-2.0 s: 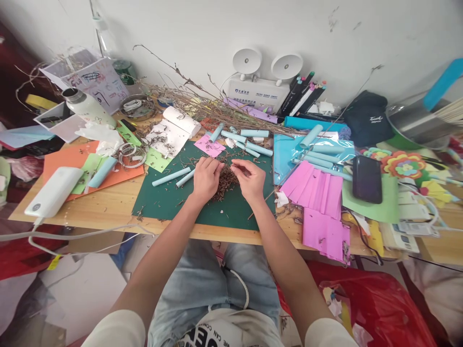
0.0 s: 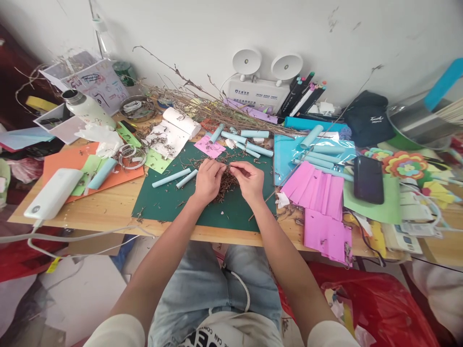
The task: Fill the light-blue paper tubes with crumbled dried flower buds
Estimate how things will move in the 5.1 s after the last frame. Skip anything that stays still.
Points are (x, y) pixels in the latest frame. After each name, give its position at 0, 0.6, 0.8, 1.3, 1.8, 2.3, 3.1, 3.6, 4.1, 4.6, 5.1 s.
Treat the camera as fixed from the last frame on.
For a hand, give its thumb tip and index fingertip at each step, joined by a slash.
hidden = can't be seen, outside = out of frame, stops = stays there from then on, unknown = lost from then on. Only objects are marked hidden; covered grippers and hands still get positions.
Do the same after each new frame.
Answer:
left hand: (224, 167)/(225, 172) (228, 169)/(229, 170) (225, 168)/(227, 169) (225, 169)/(229, 165) (223, 167)/(226, 163) (219, 165)/(219, 164) (203, 174)/(210, 174) (217, 171)/(223, 170) (223, 170)/(225, 168) (222, 169)/(226, 166) (224, 171)/(227, 170)

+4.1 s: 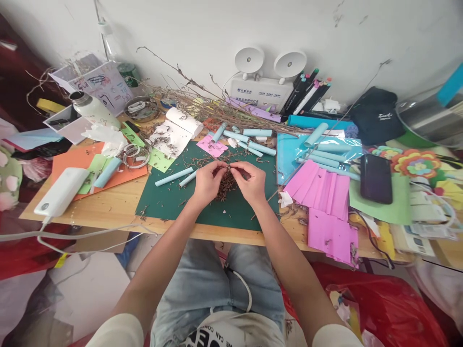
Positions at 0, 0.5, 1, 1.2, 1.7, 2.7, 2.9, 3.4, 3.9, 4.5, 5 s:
left hand: (225, 168)/(227, 167) (225, 168)/(229, 165) (226, 169)/(230, 169) (221, 167)/(225, 167) (224, 168)/(230, 160) (225, 168)/(225, 169) (226, 168)/(227, 172) (222, 165)/(219, 173) (207, 160)/(213, 156) (226, 170)/(229, 165) (225, 168)/(226, 167)
right hand: (232, 169)/(229, 166) (233, 168)/(233, 167) (233, 169)/(233, 164) (235, 168)/(238, 170) (235, 167)/(229, 161) (231, 170)/(227, 164) (230, 170)/(226, 171) (234, 168)/(228, 168) (218, 187)/(220, 185) (233, 171)/(229, 166) (234, 169)/(232, 170)

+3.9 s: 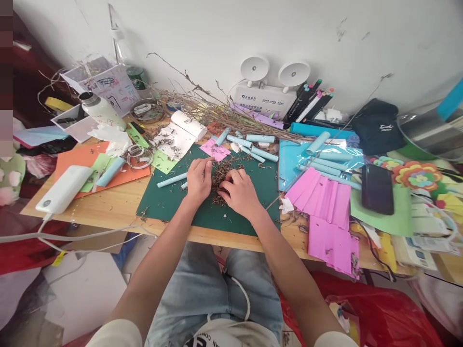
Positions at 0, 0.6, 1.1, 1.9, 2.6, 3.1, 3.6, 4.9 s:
left hand: (211, 163)/(217, 160) (229, 174)/(232, 170) (228, 173)/(229, 171) (229, 173)/(231, 173) (230, 173)/(234, 172) (227, 172)/(229, 175) (231, 174)/(235, 172) (226, 173)/(227, 164)
right hand: (220, 191)/(223, 189) (236, 175)/(232, 170) (237, 174)/(235, 174) (236, 174)/(232, 174) (239, 175)/(236, 174) (241, 176)/(238, 177) (238, 174)/(234, 172) (238, 173)/(231, 168)

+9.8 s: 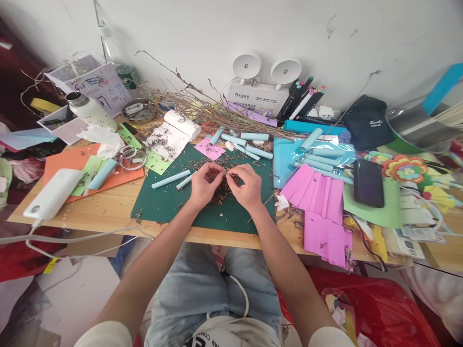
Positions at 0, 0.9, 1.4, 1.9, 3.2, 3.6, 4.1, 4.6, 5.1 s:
left hand: (224, 174)/(221, 170) (223, 173)/(225, 169) (223, 173)/(224, 170) (220, 174)/(224, 165) (208, 187)/(208, 177) (207, 178)/(211, 176) (227, 172)/(226, 164) (223, 170)/(225, 169) (223, 175)/(221, 170)
right hand: (229, 174)/(226, 176) (229, 173)/(226, 171) (230, 173)/(226, 173) (235, 169)/(233, 167) (231, 177)/(223, 175) (230, 176)/(223, 172) (230, 171)/(225, 172) (236, 168)/(234, 168) (228, 172)/(225, 173)

